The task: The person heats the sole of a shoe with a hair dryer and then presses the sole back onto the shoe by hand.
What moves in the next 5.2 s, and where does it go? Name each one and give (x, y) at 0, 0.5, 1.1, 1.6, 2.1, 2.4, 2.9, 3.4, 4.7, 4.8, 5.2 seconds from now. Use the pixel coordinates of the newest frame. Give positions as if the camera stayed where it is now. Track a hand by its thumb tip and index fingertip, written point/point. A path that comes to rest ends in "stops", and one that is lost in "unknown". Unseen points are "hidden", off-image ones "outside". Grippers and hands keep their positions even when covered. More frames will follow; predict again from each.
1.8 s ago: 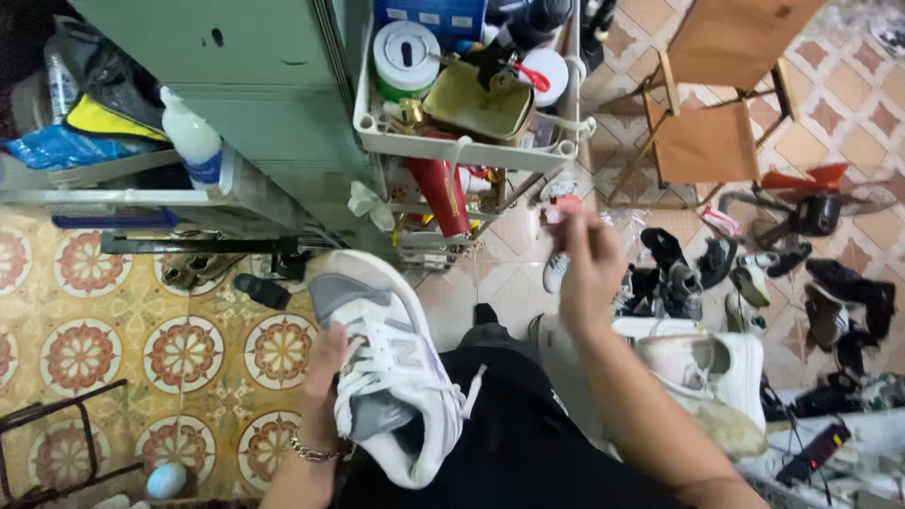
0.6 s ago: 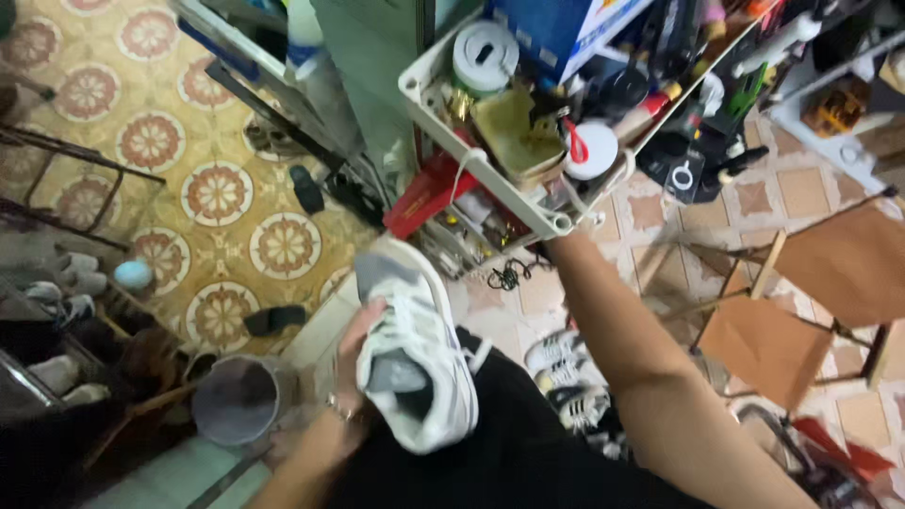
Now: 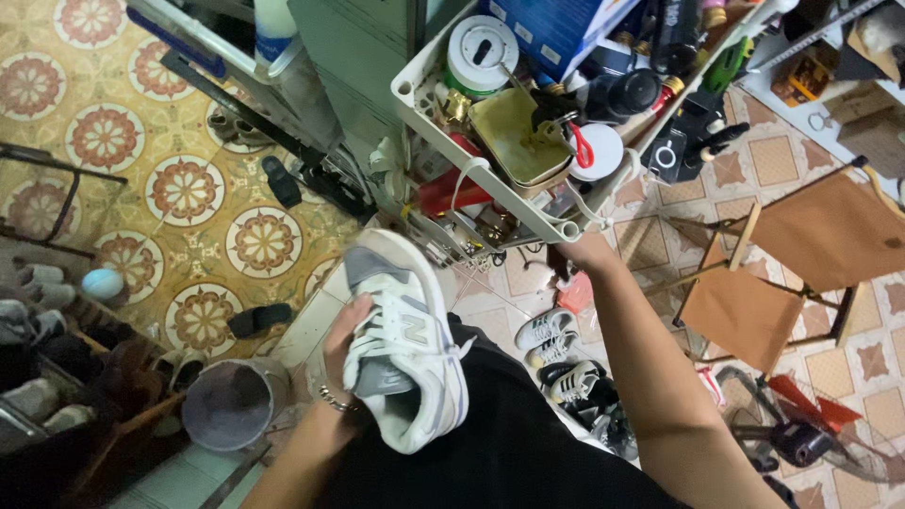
white and gray sneaker: (403, 339) (381, 352) (365, 349) (331, 364) (340, 369) stops
red and black hair dryer: (464, 189) (627, 306) (559, 386) (384, 487) outside outside outside outside outside outside outside
left hand: (377, 306)/(393, 284) (329, 284)/(374, 291) (365, 316)/(403, 306) (343, 336)/(351, 284) (353, 374)/(326, 293) (354, 372)/(324, 290) (356, 377)/(326, 296) (360, 380)/(327, 298) stops
right hand: (543, 229)/(548, 228) (603, 317)/(605, 320) (608, 385)/(596, 345) (570, 388)/(560, 378) (547, 371)/(555, 349) (555, 367)/(561, 347) (562, 368)/(568, 362) (561, 372)/(566, 375) stops

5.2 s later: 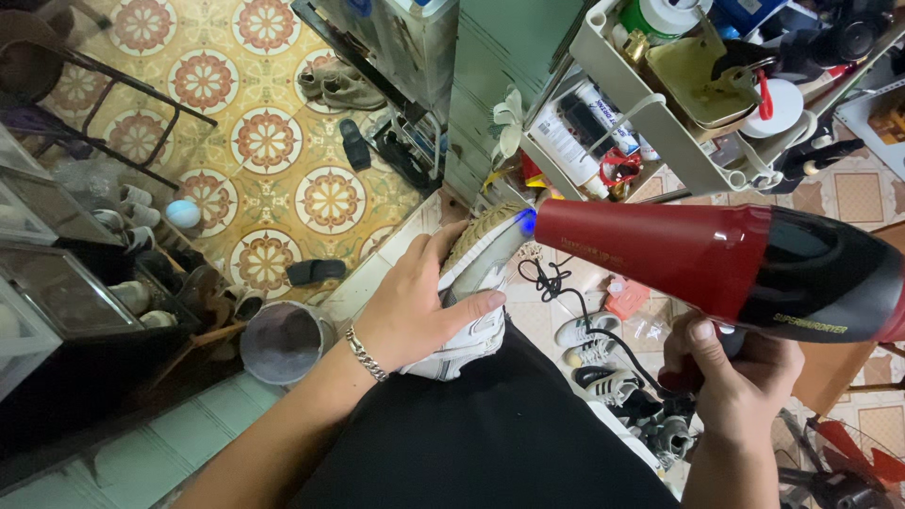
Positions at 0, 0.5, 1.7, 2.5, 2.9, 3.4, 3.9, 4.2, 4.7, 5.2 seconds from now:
white and gray sneaker: (471, 288) (470, 285) (463, 286) (466, 283) (467, 284) (468, 281) (469, 282) (469, 282) (467, 286) (424, 279)
red and black hair dryer: (724, 266) (727, 267) (709, 264) (716, 264) (718, 263) (722, 257) (725, 257) (722, 263) (713, 305) (727, 275)
left hand: (498, 297)/(465, 223) (495, 294)/(460, 221) (482, 298)/(455, 228) (487, 293)/(458, 224) (489, 296)/(460, 225) (489, 295)/(460, 220) (491, 296)/(463, 222) (488, 293)/(459, 222) (453, 250)/(454, 217) (396, 267)/(413, 254)
right hand: (695, 317)/(695, 322) (696, 316)/(688, 332) (678, 307)/(674, 322) (683, 309)/(680, 321) (684, 309)/(682, 328) (688, 304)/(684, 320) (695, 305)/(694, 322) (693, 309)/(690, 329) (694, 358)/(708, 316) (706, 322)/(713, 330)

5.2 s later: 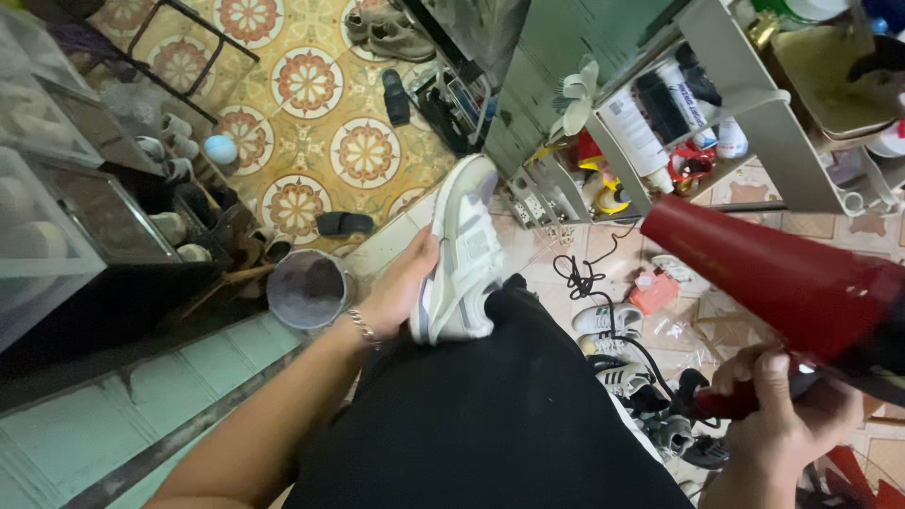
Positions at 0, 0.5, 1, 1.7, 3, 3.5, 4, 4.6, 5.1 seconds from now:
white and gray sneaker: (462, 252) (421, 156) (401, 113) (406, 109) (415, 121) (431, 130) (452, 142) (477, 172) (493, 220)
red and black hair dryer: (799, 297) (737, 309) (763, 334) (725, 310) (721, 315) (735, 334) (735, 327) (748, 317) (801, 307)
left hand: (435, 236)/(452, 224) (400, 166)/(435, 149) (414, 129)/(421, 133) (424, 142)/(422, 133) (395, 144)/(417, 123) (374, 134)/(415, 114) (392, 132)/(451, 121) (420, 145)/(492, 151) (424, 208)/(474, 174)
right hand: (764, 343)/(769, 351) (694, 360)/(700, 340) (714, 364)/(717, 349) (671, 347)/(668, 353) (669, 354)/(683, 340) (681, 364)/(677, 362) (679, 359)/(677, 351) (703, 355)/(689, 348) (737, 346)/(735, 343)

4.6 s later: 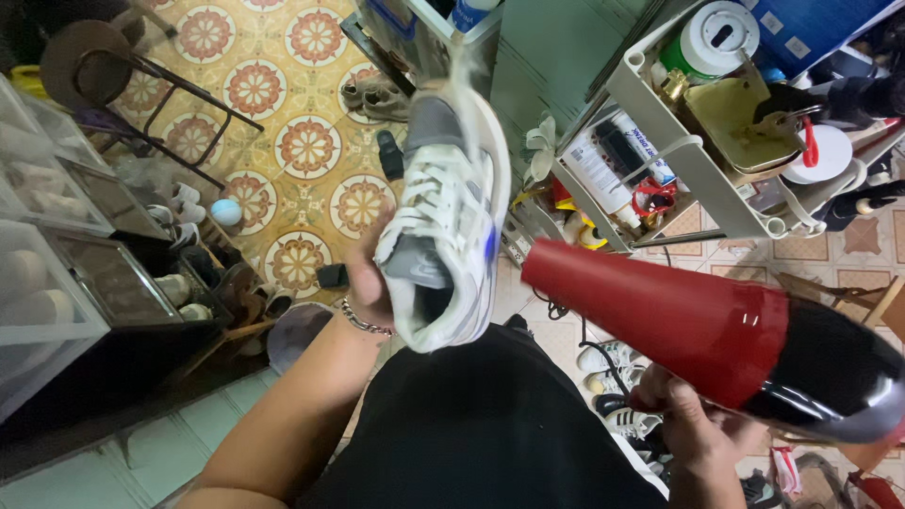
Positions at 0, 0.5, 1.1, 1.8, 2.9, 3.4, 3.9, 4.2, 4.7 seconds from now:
white and gray sneaker: (444, 219) (467, 262) (455, 273) (478, 287) (472, 277) (458, 264) (444, 247) (429, 228) (418, 201)
red and black hair dryer: (714, 339) (757, 326) (795, 332) (785, 335) (769, 331) (746, 355) (727, 354) (708, 365) (707, 359)
left hand: (391, 199)/(456, 201) (401, 255)/(448, 221) (411, 259)/(449, 215) (435, 276)/(471, 225) (416, 262)/(463, 225) (390, 251)/(430, 251) (375, 238)/(420, 232) (359, 224)/(395, 224) (361, 195)/(403, 179)
right hand: (676, 380)/(666, 375) (703, 368)/(705, 367) (740, 381)/(747, 369) (732, 381)/(724, 380) (718, 374)/(717, 369) (700, 396)/(697, 375) (682, 397)/(682, 388) (673, 403)/(690, 361) (726, 396)/(684, 370)

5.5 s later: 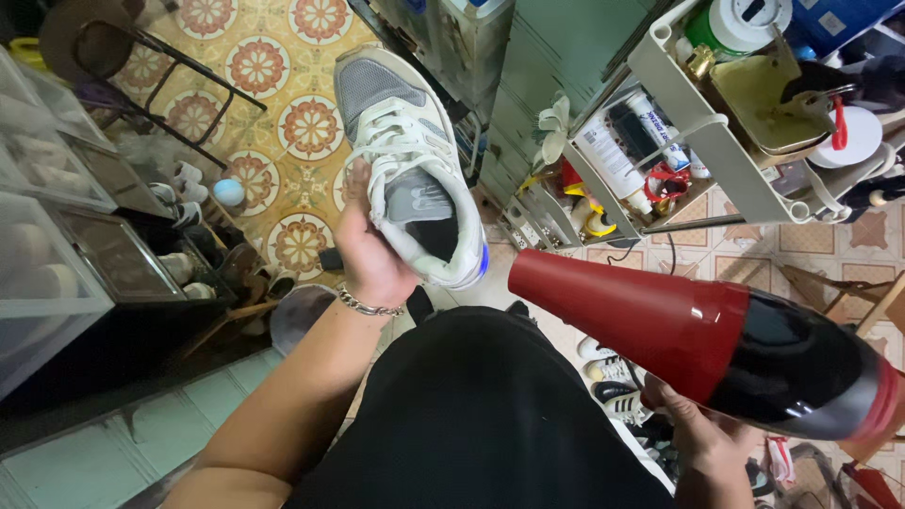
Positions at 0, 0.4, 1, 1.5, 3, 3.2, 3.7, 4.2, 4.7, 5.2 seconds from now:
white and gray sneaker: (410, 170) (413, 169) (422, 177) (425, 177) (397, 176) (399, 177) (418, 181) (478, 246) (487, 227) (489, 225)
red and black hair dryer: (704, 345) (704, 340) (704, 329) (711, 325) (703, 334) (697, 334) (720, 321) (767, 322) (744, 308) (741, 307)
left hand: (357, 167)/(395, 142) (363, 171)/(393, 153) (365, 176)/(406, 153) (371, 177)/(408, 159) (412, 194)/(351, 174) (414, 195)/(344, 166) (441, 210)/(398, 164) (499, 270)/(444, 209) (488, 268)/(451, 214) (486, 272)/(456, 211)
right hand: (660, 388)/(691, 348) (660, 384)/(677, 350) (662, 373)/(679, 330) (669, 369)/(682, 325) (657, 372)/(658, 370) (648, 368)/(649, 378) (667, 356)/(657, 374) (703, 354)/(706, 350) (689, 350)/(698, 339) (685, 352)/(689, 346)

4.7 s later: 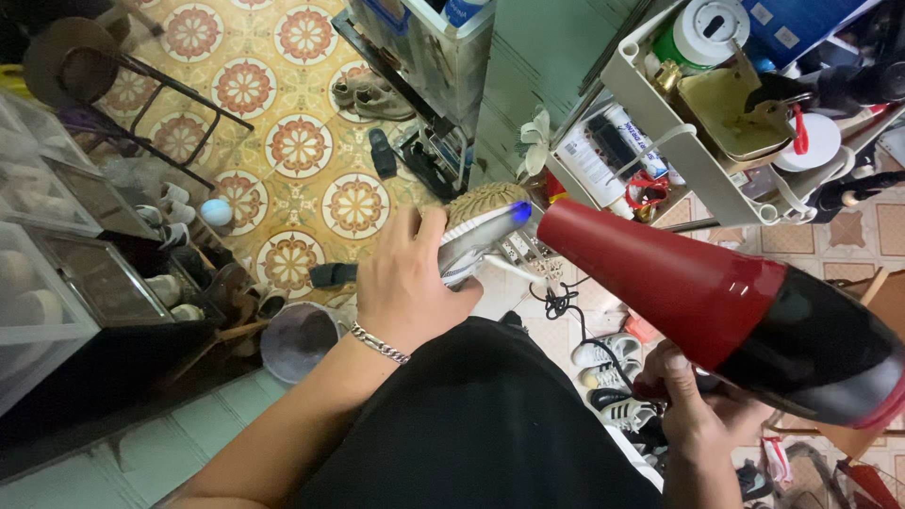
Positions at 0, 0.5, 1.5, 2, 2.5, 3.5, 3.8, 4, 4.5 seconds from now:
white and gray sneaker: (474, 240) (476, 238) (456, 251) (496, 262) (508, 294) (557, 323) (532, 318) (523, 326) (497, 300)
red and black hair dryer: (724, 311) (723, 302) outside outside (876, 272) (616, 133) (621, 143) (616, 155) (584, 148)
left hand: (477, 281)/(439, 229) (475, 285)/(443, 226) (471, 279)/(423, 238) (508, 280)/(485, 206) (520, 305)/(491, 233) (565, 317)/(523, 263) (529, 299)/(489, 250) (521, 273)/(497, 247) (520, 248)/(496, 199)
right hand: (674, 354)/(682, 343) (671, 356)/(675, 351) (842, 412)/(813, 386) (806, 361)/(781, 367) (756, 313)/(750, 312) (645, 169)/(641, 172) (646, 157)/(662, 148) (637, 176)/(672, 153) (754, 215)/(766, 214)

